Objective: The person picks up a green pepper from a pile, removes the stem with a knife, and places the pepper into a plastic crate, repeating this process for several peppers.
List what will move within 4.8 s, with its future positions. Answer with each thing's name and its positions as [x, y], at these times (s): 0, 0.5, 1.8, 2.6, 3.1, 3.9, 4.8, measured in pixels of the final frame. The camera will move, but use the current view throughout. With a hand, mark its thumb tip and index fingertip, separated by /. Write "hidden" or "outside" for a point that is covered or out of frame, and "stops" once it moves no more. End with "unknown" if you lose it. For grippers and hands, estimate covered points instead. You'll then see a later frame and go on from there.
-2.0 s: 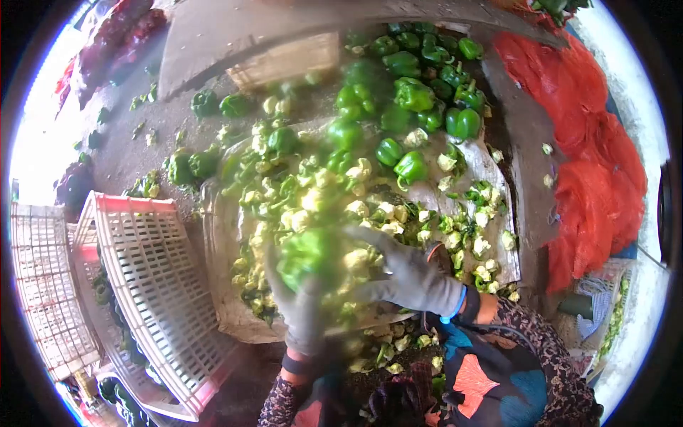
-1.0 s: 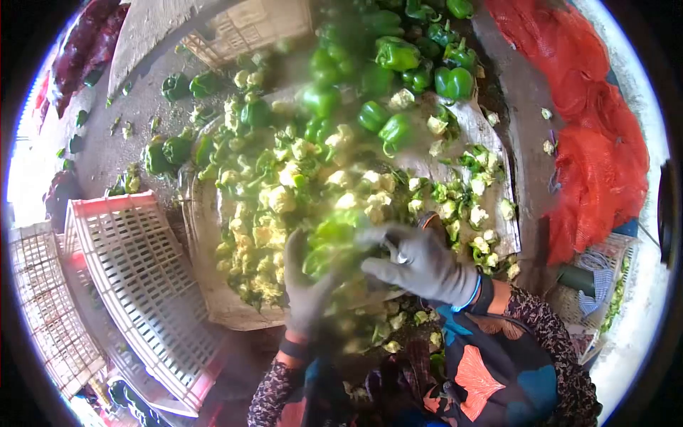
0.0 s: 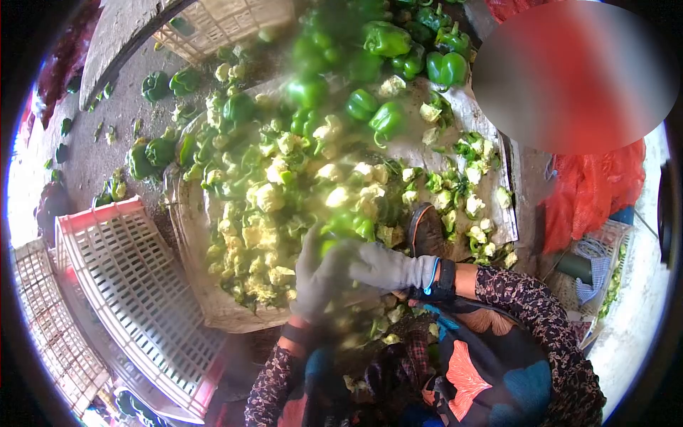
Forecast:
small knife: [337, 242] [332, 246] [374, 226] [412, 212] [415, 169] [328, 296] hidden
green bell pepper: [344, 235] [342, 253] [130, 369] hidden hidden hidden hidden
green bell pepper: [141, 161] [141, 161] [141, 161] [137, 157] [136, 163] [281, 266] [328, 279]
left hand: [338, 247]/[327, 222] [318, 243]/[323, 219] [256, 366]/[255, 359] [139, 164]/[120, 166] [136, 168]/[134, 167] [308, 293]/[239, 259] [342, 311]/[299, 250]
right hand: [349, 268]/[341, 254] [363, 276]/[335, 244] [377, 253]/[365, 214] [416, 235]/[408, 238] [421, 200]/[410, 193] [348, 302]/[340, 277] [345, 318]/[329, 245]

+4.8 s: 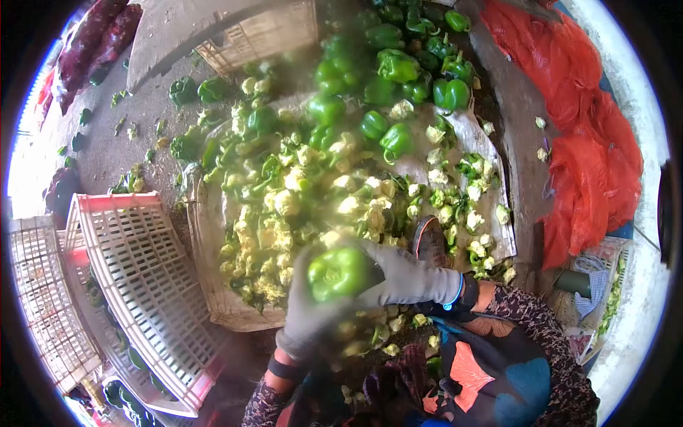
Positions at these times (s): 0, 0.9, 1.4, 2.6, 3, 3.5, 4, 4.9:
small knife: hidden [355, 244] [336, 248] hidden hidden hidden [407, 173] hidden
green bell pepper: [338, 273] [314, 259] [334, 275] [340, 223] hidden hidden hidden hidden
green bell pepper: [396, 141] [396, 141] [396, 141] [396, 141] [396, 141] [399, 142] [373, 187] [272, 238]
left hand: [351, 300]/[314, 245] [342, 282]/[295, 242] [334, 272]/[332, 252] [353, 218]/[337, 213] [138, 338]/[129, 322] [167, 296]/[157, 286] [368, 220]/[338, 175] [247, 241]/[266, 216]
right hand: [353, 305]/[342, 242] [341, 260]/[337, 243] [339, 288]/[335, 274] [430, 227]/[423, 219] [431, 239]/[431, 224] [412, 155]/[416, 127] [395, 187]/[386, 177] [355, 280]/[353, 272]

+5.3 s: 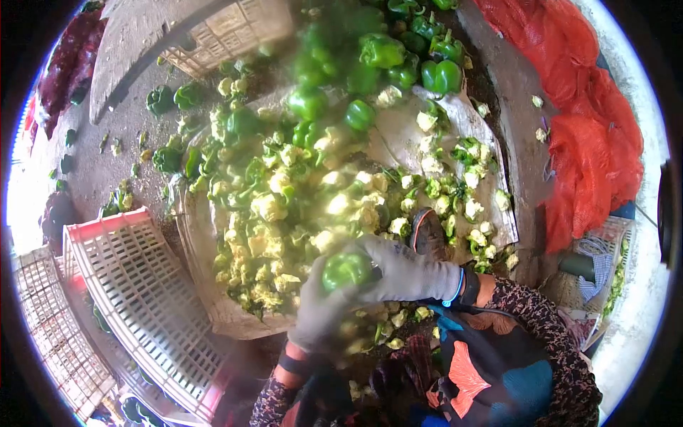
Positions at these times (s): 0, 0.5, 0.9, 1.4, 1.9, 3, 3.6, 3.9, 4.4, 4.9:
small knife: hidden [352, 248] [365, 253] [340, 256] hidden hidden hidden [330, 263] hidden hidden
green bell pepper: [347, 271] [373, 292] [343, 250] [347, 254] [182, 286] hidden hidden hidden hidden hidden
large green bell pepper: [441, 77] [441, 77] [441, 77] [441, 77] [441, 77] [445, 77] [323, 255] [285, 249] [270, 254] [342, 277]
left hand: [356, 286]/[337, 252] [344, 293]/[361, 262] [356, 269]/[322, 234] [348, 271]/[324, 246] [155, 326]/[183, 286] [166, 258]/[156, 241] [274, 252]/[326, 230] [290, 266]/[249, 239] [251, 277]/[222, 250] [360, 303]/[316, 257]
right hand: [351, 293]/[347, 247] [386, 295]/[362, 274] [351, 271]/[345, 247] [352, 289]/[341, 263] [347, 319]/[329, 286] [444, 81]/[465, 79] [366, 257]/[359, 259] [350, 287]/[359, 282] [363, 300]/[364, 288] [350, 314]/[333, 245]

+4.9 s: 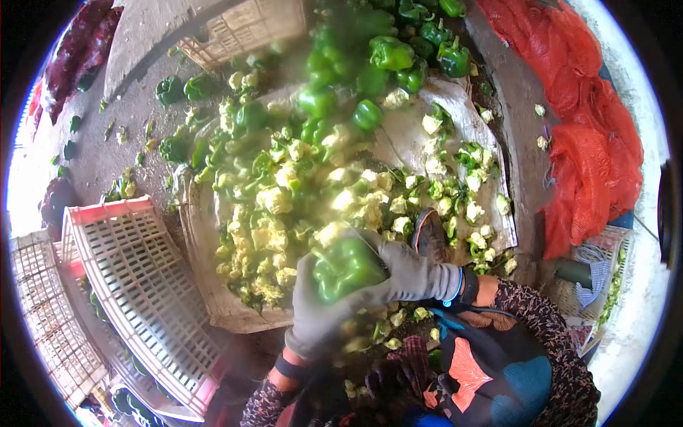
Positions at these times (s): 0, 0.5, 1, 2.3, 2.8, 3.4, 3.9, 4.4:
small knife: hidden hidden [350, 238] hidden hidden [408, 48] hidden hidden
large green bell pepper: [347, 269] [337, 237] [336, 251] [94, 382] hidden hidden hidden hidden
wrinkled green bell pepper: [391, 53] [391, 53] [391, 53] [391, 53] [391, 53] [389, 62] [315, 178] [284, 210]
left hand: [364, 295]/[322, 249] [321, 264]/[300, 235] [336, 255]/[344, 263] [112, 426]/[103, 423] [257, 313]/[242, 280] [357, 144]/[349, 119] [326, 177]/[298, 153] [257, 218]/[245, 190]
right hand: [355, 304]/[340, 237] [354, 268]/[347, 204] [354, 278]/[347, 220] unknown

